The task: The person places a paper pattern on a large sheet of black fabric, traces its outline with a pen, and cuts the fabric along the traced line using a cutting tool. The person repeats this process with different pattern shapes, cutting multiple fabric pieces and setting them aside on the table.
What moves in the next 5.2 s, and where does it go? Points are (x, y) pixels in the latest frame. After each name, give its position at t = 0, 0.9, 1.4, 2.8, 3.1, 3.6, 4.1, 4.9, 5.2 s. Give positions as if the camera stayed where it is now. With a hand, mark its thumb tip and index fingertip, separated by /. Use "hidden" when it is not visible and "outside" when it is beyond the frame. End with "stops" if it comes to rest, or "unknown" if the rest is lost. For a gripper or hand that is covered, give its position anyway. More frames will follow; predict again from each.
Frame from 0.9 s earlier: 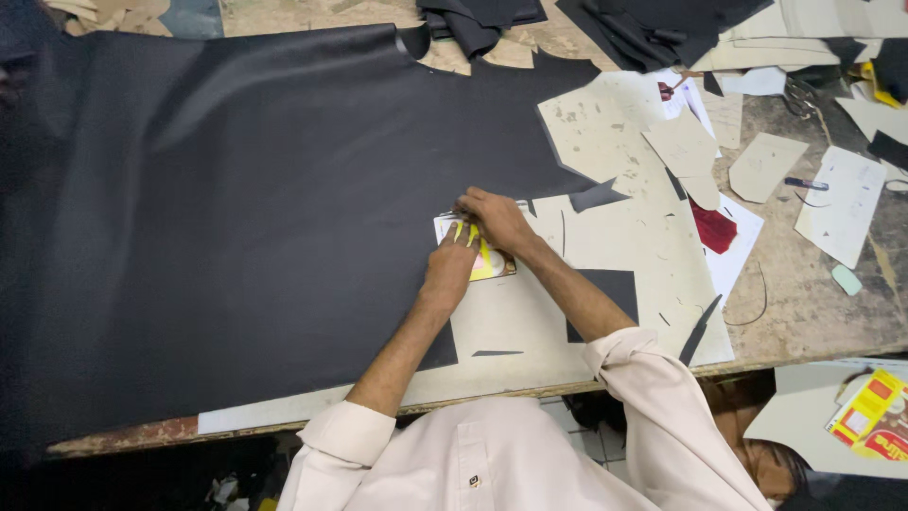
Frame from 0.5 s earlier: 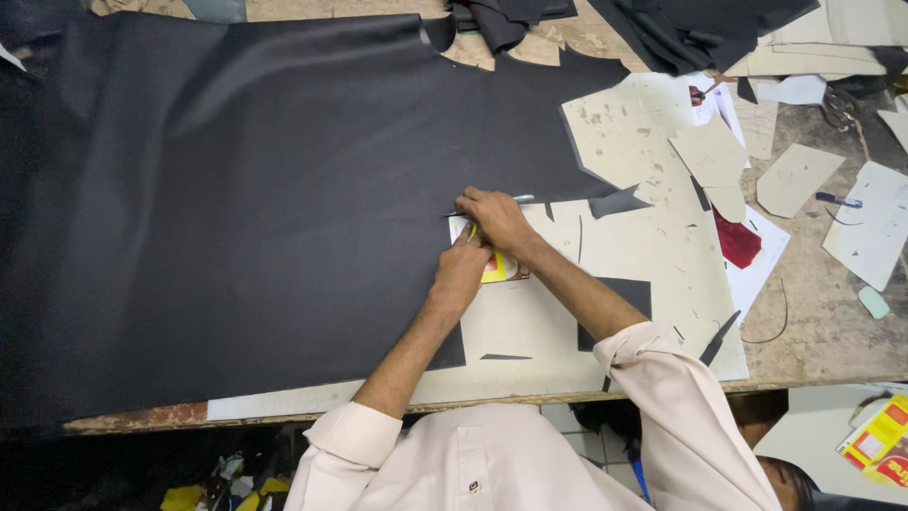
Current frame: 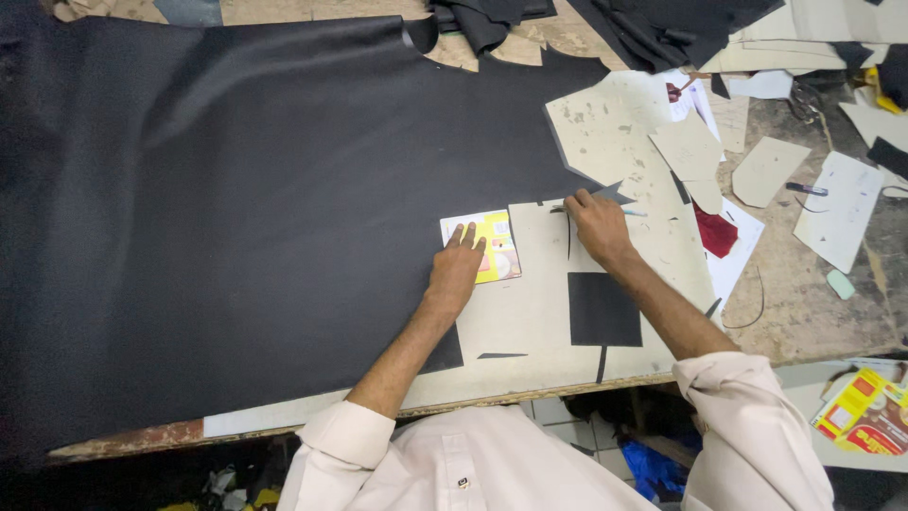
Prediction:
yellow printed pattern card: (481, 247) (467, 250) (472, 252) (416, 164) (418, 162) (414, 151) (408, 140) (415, 156) (420, 165)
light blue utility knife: (607, 212) (446, 246) (486, 332) (518, 318) stops
black fabric square: (604, 308) (604, 308) (604, 308) (604, 308) (604, 308) (592, 315) outside hidden hidden
black fabric square: hidden hidden hidden (492, 254) (606, 310) (608, 307) outside hidden hidden
left hand: (461, 263)/(483, 238) (471, 221)/(475, 225) (472, 284)/(478, 220) (394, 182)/(378, 162) (394, 183)/(378, 162) (400, 178)/(383, 156) (401, 173)/(380, 149) (398, 173)/(383, 156) (401, 175)/(385, 156)
right hand: (575, 210)/(567, 204) (442, 254)/(445, 245) (478, 335)/(481, 317) (503, 254)/(523, 235) (612, 324)/(655, 304) (599, 313)/(638, 295) outside (646, 349)/(648, 337) (615, 405)/(625, 389)

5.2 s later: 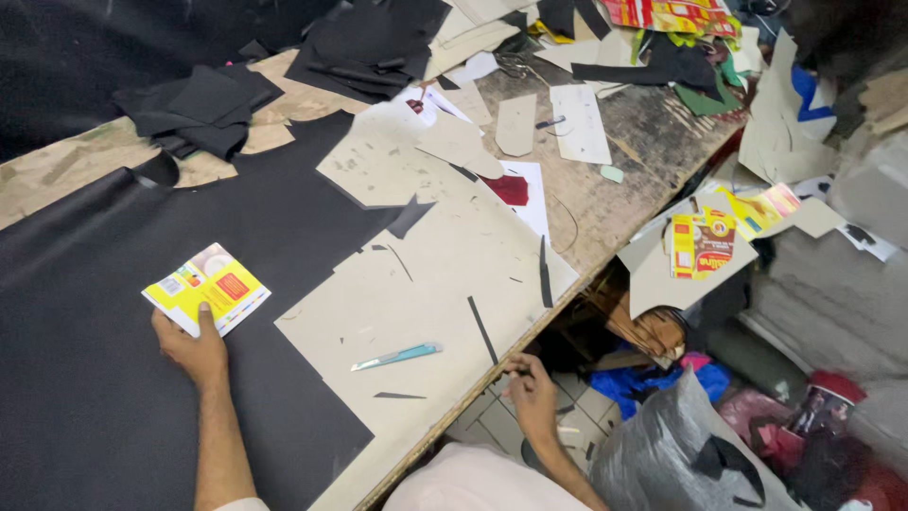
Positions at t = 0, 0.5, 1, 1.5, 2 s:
yellow printed pattern card: (207, 292) (411, 396) (513, 361) (706, 266) (716, 252)
left hand: (205, 307)/(175, 299) (387, 394)/(377, 374) (461, 385)/(445, 357) (549, 357)/(545, 336) (402, 404)/(410, 365)
right hand: (513, 374)/(511, 356) (463, 396)/(463, 360) (519, 350)/(509, 346) (661, 293)/(655, 300) (561, 303)/(551, 292)

